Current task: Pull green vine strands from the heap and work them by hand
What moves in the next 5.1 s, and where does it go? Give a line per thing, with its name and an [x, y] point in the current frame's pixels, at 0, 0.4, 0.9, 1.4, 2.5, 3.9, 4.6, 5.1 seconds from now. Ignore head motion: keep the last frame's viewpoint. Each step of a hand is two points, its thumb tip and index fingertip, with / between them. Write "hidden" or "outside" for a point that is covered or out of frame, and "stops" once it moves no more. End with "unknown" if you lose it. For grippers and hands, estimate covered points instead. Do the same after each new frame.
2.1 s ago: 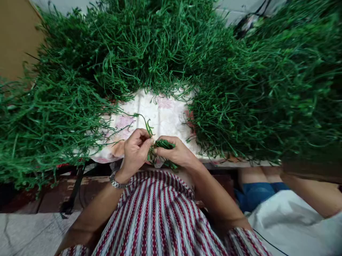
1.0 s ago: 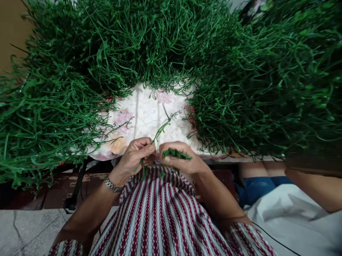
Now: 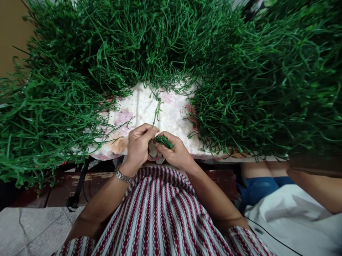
small bundle of green vine tips: [164, 142] [160, 145] [180, 145] [159, 135] hidden hidden hidden hidden
single green vine stem: [157, 114] [151, 110] [142, 102] [148, 103] [151, 108] hidden hidden hidden
left hand: [158, 127]/[158, 132] [158, 119]/[155, 123] [150, 109]/[150, 115] [155, 112]/[156, 117] [154, 125]/[153, 132] outside [89, 131]/[99, 126] [132, 128]/[139, 126]
right hand: [157, 144]/[157, 143] [156, 149]/[153, 148] [172, 146]/[164, 139] [156, 136]/[153, 135] unknown

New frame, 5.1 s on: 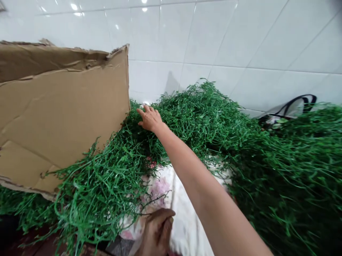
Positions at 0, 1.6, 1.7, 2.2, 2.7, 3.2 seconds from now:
tangled clump of green vines: hidden [183, 48] [220, 66] [207, 130] [198, 197] [205, 211]
left hand: [171, 216]/[175, 213] [173, 142]/[167, 131] [173, 144]/[167, 132] [175, 151]/[172, 139] [183, 200]/[184, 183] [177, 223]/[172, 197]
right hand: [141, 123]/[138, 111] [219, 26]/[211, 26] [262, 40]/[265, 33] [202, 150]/[200, 146] [182, 242]/[179, 238] [223, 212]/[215, 199]

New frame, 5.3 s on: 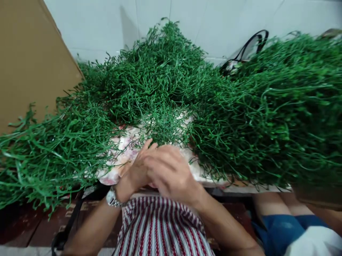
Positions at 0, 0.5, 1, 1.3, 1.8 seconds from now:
tangled clump of green vines: [165, 127] [162, 121] [163, 125] [161, 127] [153, 132]
branching green vine sprig: hidden hidden hidden [138, 145] [127, 158]
left hand: [162, 157]/[165, 158] [158, 157]/[163, 151] [159, 160]/[156, 137] [144, 140]/[147, 140] [101, 176]/[115, 168]
right hand: [151, 169]/[144, 161] [171, 114]/[172, 118] [175, 129]/[173, 129] [155, 157]/[150, 149] [165, 129]/[163, 115]

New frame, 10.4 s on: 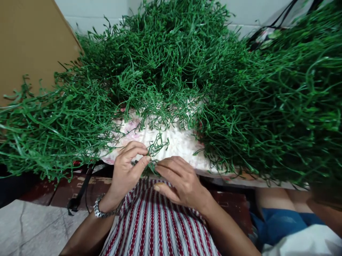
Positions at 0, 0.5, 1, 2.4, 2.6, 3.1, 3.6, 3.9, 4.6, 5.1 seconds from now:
branching green vine sprig: [153, 155] [161, 164] [159, 169] [154, 173] [156, 173] [155, 174] [155, 177] [162, 194] [144, 197] [146, 185]
few plucked green vine tips: hidden hidden hidden hidden hidden hidden hidden hidden [171, 190] [173, 168]
left hand: [150, 156]/[150, 157] [154, 163]/[159, 158] [161, 163]/[165, 166] [162, 156]/[162, 146] [160, 160]/[162, 149] [161, 165]/[163, 165] [163, 178]/[157, 182] [160, 195]/[152, 205] [158, 188]/[149, 196] [157, 165]/[153, 171]
right hand: [157, 182]/[155, 170] [176, 158]/[171, 153] [170, 161]/[163, 150] [162, 168]/[161, 159] [164, 166]/[163, 166] [163, 169]/[161, 167] [166, 178]/[166, 176] [171, 196]/[172, 201] [174, 190]/[173, 192] [170, 170]/[169, 170]

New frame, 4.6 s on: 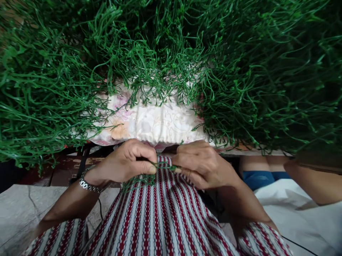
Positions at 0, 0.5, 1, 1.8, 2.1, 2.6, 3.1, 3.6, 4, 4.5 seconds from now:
branching green vine sprig: [142, 178] [144, 166] [133, 158] [153, 154] [154, 155] [152, 151] [150, 154] [144, 135] [142, 137] [151, 135]
few plucked green vine tips: [172, 169] [173, 146] [183, 142] [170, 130] [168, 135] [162, 134] [161, 142] [204, 131] [185, 126] [168, 137]
left hand: [157, 168]/[148, 176] [155, 144]/[151, 150] [139, 130]/[135, 135] [166, 126]/[160, 131] [163, 126]/[158, 130] [157, 122]/[153, 128] [148, 119]/[145, 129] [138, 104]/[133, 116] [136, 109]/[134, 120] [133, 119]/[132, 108]
right hand: [175, 168]/[174, 170] [170, 149]/[169, 149] [183, 144]/[182, 144] [166, 131]/[162, 120] [163, 134]/[159, 125] [155, 137]/[154, 127] [154, 145]/[158, 154] [199, 127]/[193, 137] [172, 129]/[169, 118] [153, 139]/[155, 135]

